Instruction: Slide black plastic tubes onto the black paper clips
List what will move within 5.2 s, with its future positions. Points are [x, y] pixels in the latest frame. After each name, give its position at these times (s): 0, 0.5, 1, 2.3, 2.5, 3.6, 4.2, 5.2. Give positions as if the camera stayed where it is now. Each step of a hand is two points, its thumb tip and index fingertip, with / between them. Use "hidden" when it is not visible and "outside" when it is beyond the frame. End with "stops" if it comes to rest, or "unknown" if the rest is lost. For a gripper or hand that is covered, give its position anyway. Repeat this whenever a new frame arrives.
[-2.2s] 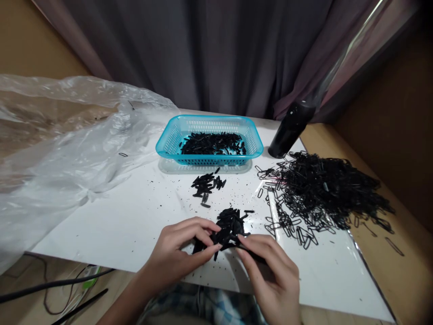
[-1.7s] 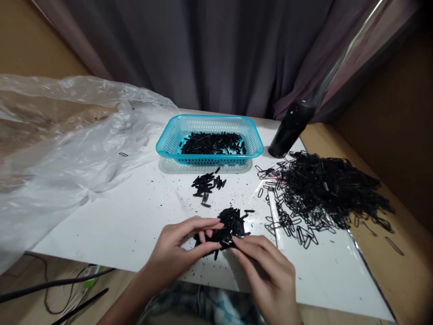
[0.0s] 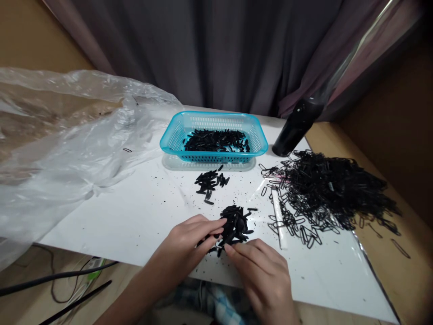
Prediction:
black tweezers: hidden [242, 259] hidden [253, 257] stops
left hand: [215, 233]/[229, 222] [217, 240]/[225, 227] [217, 240]/[228, 228] [215, 229]/[215, 227] [215, 226]/[216, 228] [222, 238]/[226, 244] [225, 237]/[228, 245] [222, 240]/[225, 243]
right hand: [241, 260]/[224, 249] [240, 252]/[226, 241] [240, 252]/[225, 242] [243, 251]/[234, 245] [243, 251]/[234, 244] [243, 251]/[233, 244] [249, 254]/[233, 243] [245, 254]/[234, 245]

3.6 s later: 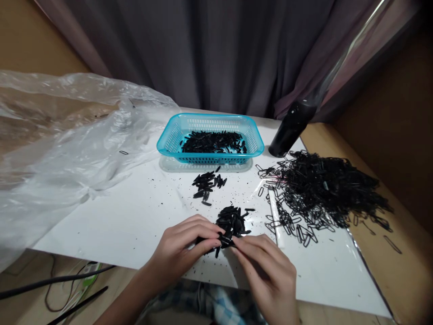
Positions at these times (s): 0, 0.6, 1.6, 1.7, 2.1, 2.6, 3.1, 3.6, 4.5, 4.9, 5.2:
left hand: [219, 239]/[223, 244] [222, 237]/[225, 245] [219, 240]/[222, 244] [219, 240]/[222, 244] [219, 239]/[222, 244] [215, 241]/[222, 243] [219, 242]/[223, 245] [217, 241]/[222, 246] [211, 240]/[223, 242] [206, 238]/[215, 244] [210, 241]/[219, 249]

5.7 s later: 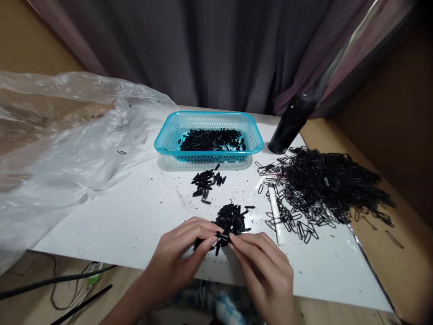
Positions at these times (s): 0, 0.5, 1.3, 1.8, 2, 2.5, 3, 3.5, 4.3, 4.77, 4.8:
black tweezers: [245, 255] [245, 256] [243, 255] [241, 259] [243, 259] [247, 258] [253, 263] [256, 260] [250, 257] stops
left hand: [211, 238]/[220, 245] [213, 241]/[220, 248] [209, 239]/[220, 242] [208, 243]/[219, 250] [205, 236]/[212, 245] [209, 240]/[211, 250] [204, 229]/[204, 235] [211, 229]/[208, 242] [216, 234]/[223, 240] [212, 233]/[222, 236] [212, 233]/[222, 236]
right hand: [240, 250]/[229, 240] [244, 251]/[229, 243] [239, 247]/[227, 239] [241, 258]/[225, 253] [238, 262]/[223, 261] [238, 253]/[228, 245] [242, 256]/[234, 247] [244, 250]/[237, 239] [240, 252]/[233, 242] [239, 249]/[231, 237] [239, 249]/[231, 237]

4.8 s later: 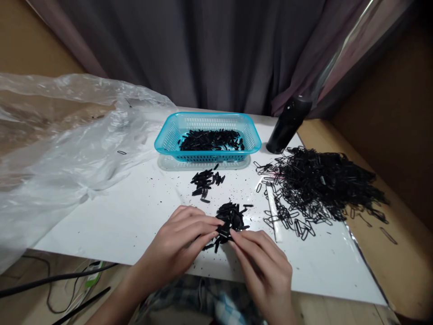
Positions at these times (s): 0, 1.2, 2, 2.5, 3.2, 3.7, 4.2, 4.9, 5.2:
black tweezers: [245, 253] [254, 252] [246, 256] [250, 251] [252, 249] [250, 238] [271, 199] [250, 184] [238, 199]
left hand: [211, 230]/[221, 232] [217, 242]/[220, 250] [219, 255]/[225, 267] [210, 239]/[204, 251] [204, 204]/[204, 190] [202, 225]/[206, 225] [213, 190]/[221, 199] [223, 203]/[227, 192] [217, 198]/[222, 192]
right hand: [238, 245]/[229, 233] [242, 245]/[232, 230] [235, 252]/[232, 260] [237, 245]/[235, 253] [240, 243]/[236, 247] [247, 234]/[240, 248] [274, 195]/[263, 209] [241, 183]/[234, 180] [231, 197]/[225, 192]

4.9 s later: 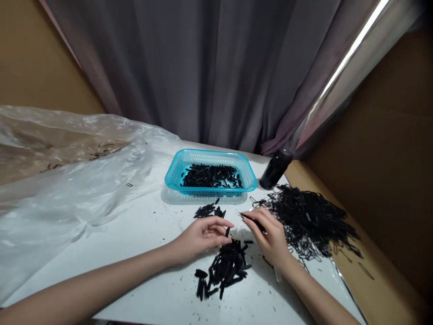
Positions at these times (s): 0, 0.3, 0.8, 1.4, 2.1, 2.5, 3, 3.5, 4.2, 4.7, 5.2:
black tweezers: [254, 222] [244, 236] [240, 237] [240, 240] [237, 241] [241, 239] [240, 239] [240, 239] [237, 242] [234, 250] [241, 241]
left hand: [231, 241]/[233, 229] [225, 235]/[227, 228] [226, 237]/[226, 233] [224, 238]/[225, 239] [223, 240]/[231, 230] [225, 239]/[230, 232] [225, 240]/[232, 223] [225, 240]/[226, 239] [223, 244]/[222, 248] [223, 243]/[222, 248] [222, 240]/[226, 234]
right hand: [247, 220]/[241, 217] [238, 235]/[232, 229] [237, 236]/[231, 228] [238, 240]/[230, 231] [237, 243]/[231, 237] [240, 238]/[234, 232] [239, 238]/[233, 232] [238, 239]/[232, 233] [235, 242]/[228, 236] [233, 250]/[226, 246] [241, 241]/[234, 236]

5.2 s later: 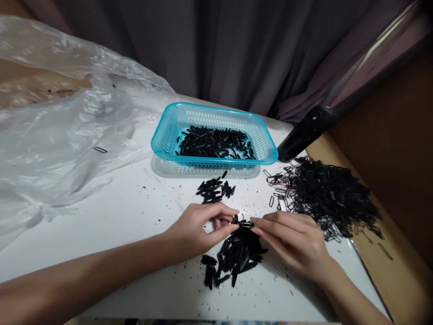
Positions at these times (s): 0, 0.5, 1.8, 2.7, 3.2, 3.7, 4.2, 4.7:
black tweezers: [260, 230] [264, 227] [259, 232] [267, 227] [268, 225] [268, 223] [264, 223] [267, 226]
left hand: [233, 225]/[237, 217] [221, 205]/[234, 190] [233, 228]/[234, 230] [231, 213]/[231, 219] [231, 214]/[233, 222] [232, 214]/[234, 223] [230, 219]/[225, 229] [236, 221]/[237, 226]
right hand: [260, 229]/[251, 223] [256, 225]/[249, 223] [252, 230]/[246, 229] [254, 226]/[245, 221] [253, 221]/[247, 220] [252, 220]/[248, 221] [250, 222]/[246, 224] [258, 224]/[248, 219]

